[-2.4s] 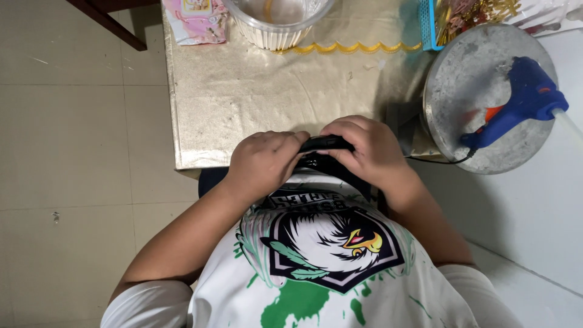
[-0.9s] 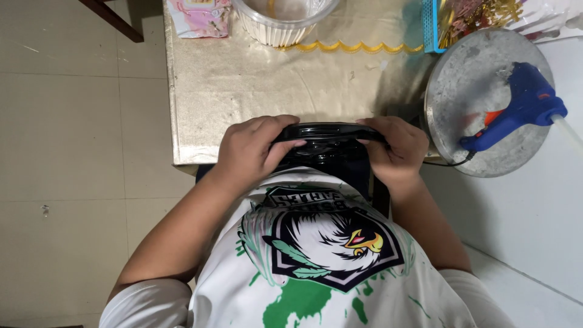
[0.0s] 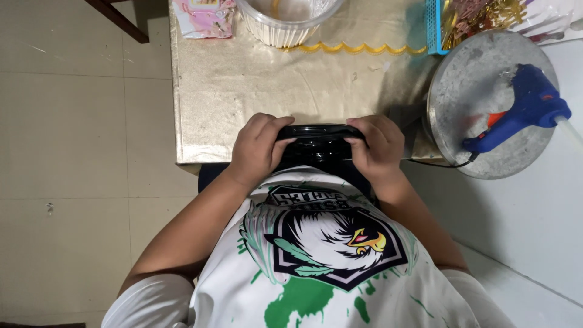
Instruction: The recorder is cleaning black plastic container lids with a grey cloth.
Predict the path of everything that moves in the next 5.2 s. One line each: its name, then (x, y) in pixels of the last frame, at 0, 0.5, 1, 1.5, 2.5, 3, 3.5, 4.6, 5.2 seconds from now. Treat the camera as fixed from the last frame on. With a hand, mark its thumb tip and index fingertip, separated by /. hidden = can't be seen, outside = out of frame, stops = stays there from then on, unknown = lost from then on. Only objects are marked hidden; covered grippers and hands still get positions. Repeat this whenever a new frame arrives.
left hand: (291, 137)/(290, 120) (291, 145)/(285, 135) (290, 140)/(285, 130) (297, 138)/(287, 123) (298, 144)/(295, 124) (308, 151)/(306, 133) (294, 139)/(283, 126) (317, 155)/(315, 136) (301, 146)/(285, 131)
right hand: (346, 131)/(352, 122) (328, 151)/(349, 140) (333, 140)/(347, 139) (337, 134)/(347, 132) (344, 143)/(357, 130) (327, 150)/(327, 130) (357, 133)/(360, 118) (324, 156)/(354, 136) (361, 130)/(379, 122)

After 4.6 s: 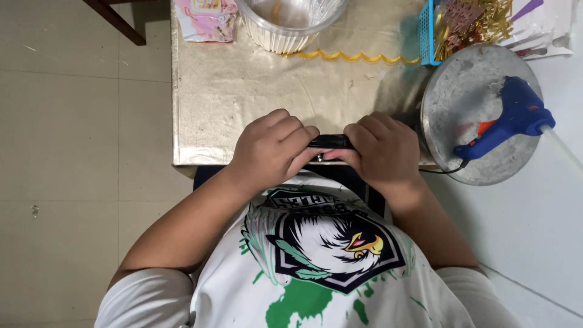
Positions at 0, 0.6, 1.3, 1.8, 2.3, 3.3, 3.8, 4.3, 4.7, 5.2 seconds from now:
left hand: (318, 154)/(316, 135) (302, 146)/(286, 130) (314, 161)/(308, 140) (300, 164)/(294, 142) (297, 161)/(295, 138) (291, 141)/(286, 124) (300, 141)/(293, 122) (299, 151)/(298, 129) (299, 146)/(298, 119) (295, 143)/(299, 121)
right hand: (323, 156)/(353, 138) (360, 131)/(377, 124) (323, 166)/(348, 136) (364, 160)/(386, 130) (372, 144)/(386, 132) (383, 127)/(411, 117) (384, 132)/(402, 122) (387, 140)/(407, 119) (386, 133)/(406, 120) (375, 136)/(398, 126)

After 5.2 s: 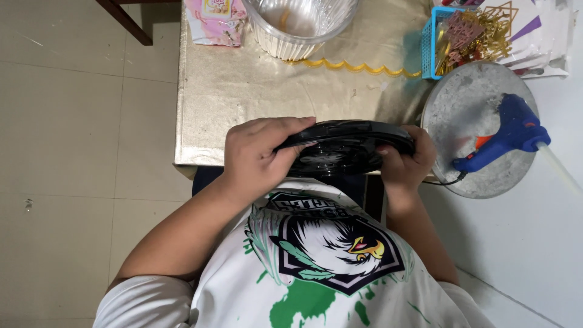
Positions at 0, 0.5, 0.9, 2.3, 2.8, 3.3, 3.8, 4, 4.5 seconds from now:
stack of black plastic lids: (341, 147) (343, 147) (338, 147) (338, 150) (339, 146) (345, 141) (357, 138) (360, 140) (364, 150)
left hand: (303, 144)/(308, 122) (298, 140)/(316, 115) (295, 131)/(306, 119) (294, 141)/(303, 127) (295, 143)/(296, 121) (297, 129)/(294, 106) (296, 137)/(289, 121) (291, 137)/(288, 119) (311, 155)/(306, 137)
right hand: (377, 143)/(398, 134) (380, 144)/(403, 136) (377, 146)/(398, 137) (371, 147)/(399, 150) (396, 142)/(410, 139) (405, 137)/(416, 139) (425, 139)/(428, 123) (429, 152)/(430, 131) (429, 164)/(435, 138)

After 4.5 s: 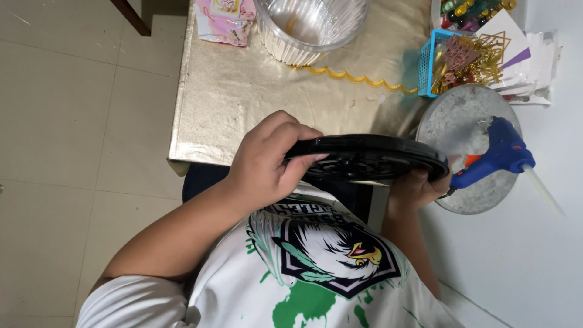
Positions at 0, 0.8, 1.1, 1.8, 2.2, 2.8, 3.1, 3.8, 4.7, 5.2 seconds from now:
stack of black plastic lids: (364, 158) (351, 147) (347, 142) (390, 139) (387, 146) (390, 144) (373, 148) (370, 142) (364, 147) (346, 140)
left hand: (318, 157)/(315, 139) (304, 134)/(301, 118) (294, 122)/(289, 111) (317, 160)/(310, 136) (320, 167)/(315, 149) (317, 163)/(314, 140) (318, 162)/(315, 136) (302, 129)/(304, 110) (298, 132)/(306, 112) (288, 119)/(302, 96)
right hand: (423, 176)/(428, 152) (412, 153)/(415, 157) (402, 152)/(405, 156) (450, 158)/(434, 132) (440, 157)/(417, 128) (449, 159)/(431, 128) (432, 156)/(414, 133) (424, 165)/(418, 144) (416, 173)/(415, 148) (390, 164)/(385, 143)

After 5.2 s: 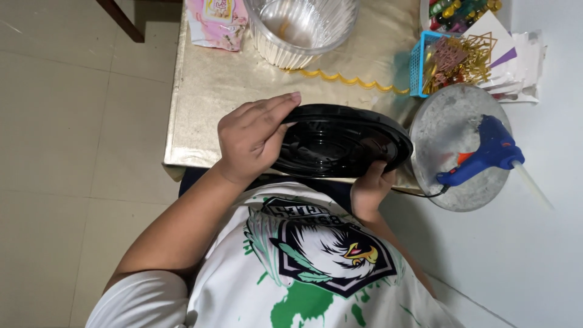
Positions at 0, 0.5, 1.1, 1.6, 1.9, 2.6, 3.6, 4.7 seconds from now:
stack of black plastic lids: (339, 141) (334, 150) (335, 154) (343, 157) (338, 153) (331, 155) (327, 154) (298, 103)
left hand: (281, 122)/(295, 98) (293, 133)/(307, 114) (301, 149)/(310, 117) (295, 164)/(311, 143) (297, 162)/(317, 143) (301, 161)/(320, 134) (301, 161)/(315, 131) (232, 78)/(234, 76)
right hand: (382, 164)/(377, 144) (385, 145)/(389, 132) (387, 155)/(392, 142) (390, 159)/(400, 146) (380, 159)/(375, 141) (365, 161)/(348, 142) (356, 160)/(344, 139) (582, 146)/(572, 106)

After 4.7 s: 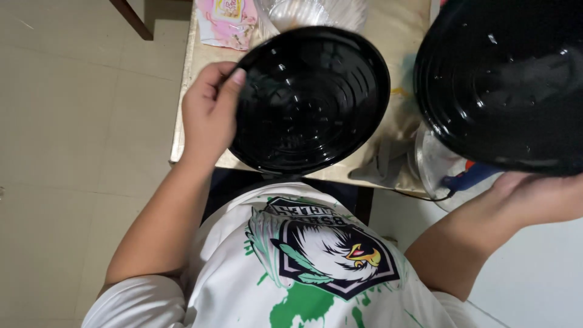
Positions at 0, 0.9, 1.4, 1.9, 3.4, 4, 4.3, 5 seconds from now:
stack of black plastic lids: (307, 100) (312, 81) (325, 96) (308, 71) (354, 156) stops
left hand: (240, 76)/(243, 73) (239, 83)/(237, 77) (259, 87)/(253, 86) (242, 94)/(236, 80) (333, 170)/(340, 140) (333, 171)/(331, 146) (333, 169)/(331, 145) (333, 156)/(334, 137)
right hand: outside (407, 119)/(397, 97) (412, 111)/(408, 91) (369, 131)/(365, 106) (369, 160)/(368, 140) (364, 161)/(374, 143) (366, 158)/(375, 143) (357, 151)/(365, 138)

